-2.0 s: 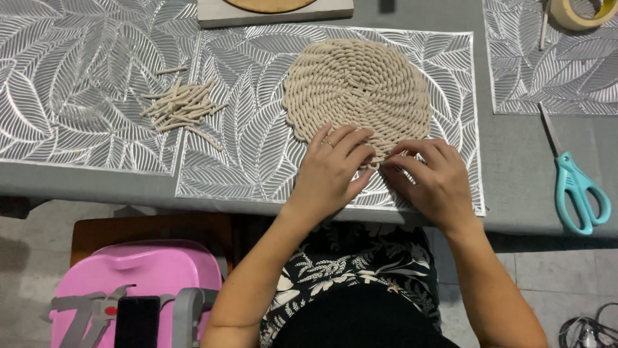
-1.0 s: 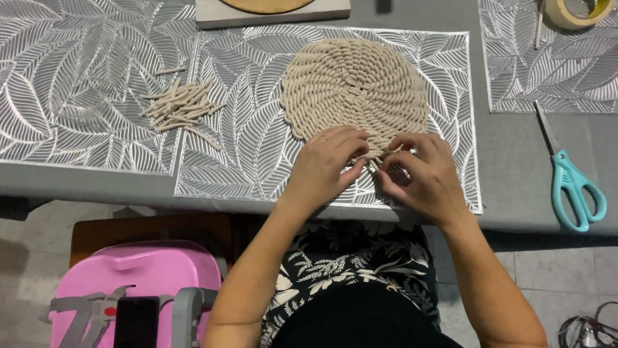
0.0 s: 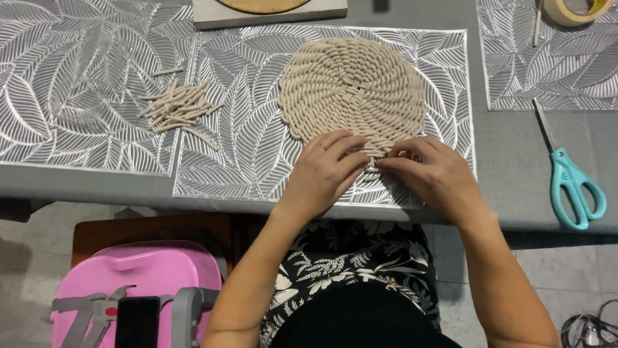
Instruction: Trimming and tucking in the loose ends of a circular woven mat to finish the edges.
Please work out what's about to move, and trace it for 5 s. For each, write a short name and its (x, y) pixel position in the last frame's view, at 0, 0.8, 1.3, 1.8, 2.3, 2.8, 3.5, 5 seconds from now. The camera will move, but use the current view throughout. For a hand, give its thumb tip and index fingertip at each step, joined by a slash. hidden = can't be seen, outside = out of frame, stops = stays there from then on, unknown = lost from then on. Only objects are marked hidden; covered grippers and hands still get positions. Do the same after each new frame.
left hand: (363, 168)/(366, 158) (358, 162)/(358, 157) (367, 154)/(365, 155) (369, 154)/(365, 153) (359, 156)/(357, 150) (371, 148)/(373, 155) (359, 154)/(358, 155) (359, 162)/(351, 160)
right hand: (393, 163)/(386, 164) (385, 162)/(382, 154) (384, 159)/(379, 153) (381, 161)/(379, 156) (370, 163)/(378, 157) (372, 162)/(379, 155) (379, 162)/(374, 153) (372, 158)/(378, 159)

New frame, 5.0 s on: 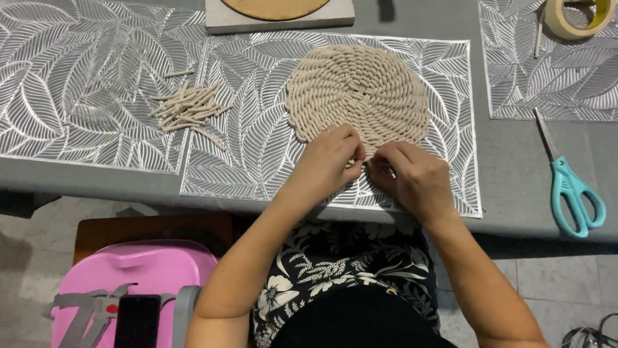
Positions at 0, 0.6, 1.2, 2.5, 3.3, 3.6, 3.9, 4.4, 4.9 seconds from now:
left hand: (361, 165)/(353, 163) (364, 159)/(364, 150) (362, 158)/(366, 150) (363, 159)/(358, 153) (368, 158)/(355, 152) (363, 160)/(359, 156) (356, 167)/(359, 161) (357, 162)/(354, 157) (362, 165)/(355, 162)

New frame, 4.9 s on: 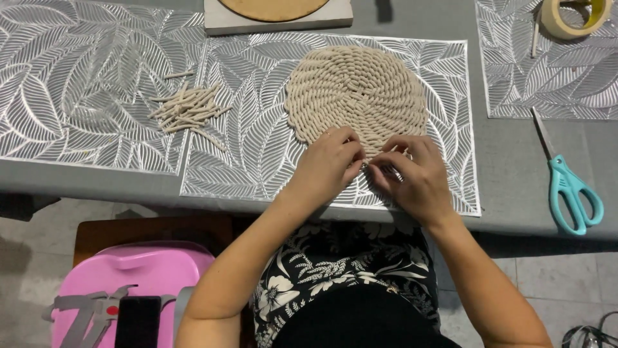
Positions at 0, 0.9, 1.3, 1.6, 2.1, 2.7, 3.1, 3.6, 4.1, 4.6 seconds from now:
round woven beige rope mat: (356, 105) (356, 105) (356, 105) (356, 104) (356, 104) (357, 105) (357, 105) (357, 105) (355, 98) (380, 116)
left hand: (361, 164)/(354, 162) (362, 163)/(356, 160) (362, 165)/(358, 159) (361, 164)/(357, 159) (360, 158)/(357, 153) (365, 156)/(357, 153) (365, 162)/(364, 152) (357, 182)/(363, 141) (334, 122)/(340, 107) (348, 33)/(354, 14)
right hand: (374, 162)/(378, 160) (371, 160)/(376, 156) (371, 161)/(376, 156) (368, 166)/(376, 154) (373, 159)/(373, 156) (376, 162)/(372, 158) (388, 164)/(385, 155) (389, 174)/(378, 145) (386, 159)/(384, 123) (455, 85)/(463, 47)

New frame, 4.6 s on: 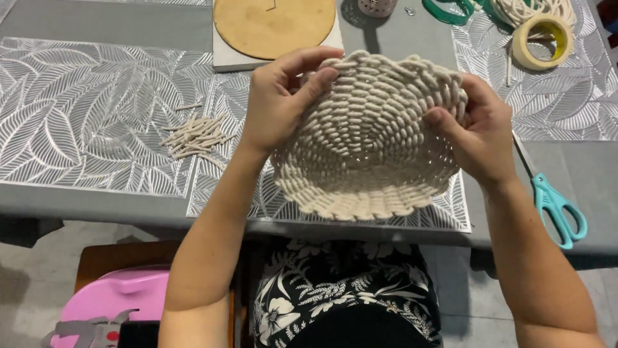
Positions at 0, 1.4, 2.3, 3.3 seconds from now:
round woven beige rope mat: (367, 140) (354, 144) (349, 157) (347, 145)
left hand: (336, 74)/(340, 58) (357, 160)/(340, 117) (361, 221)/(359, 169) (366, 190)/(345, 124)
right hand: (431, 113)/(437, 81) (364, 171)/(379, 112) (352, 175)/(351, 129) (349, 154)/(349, 113)

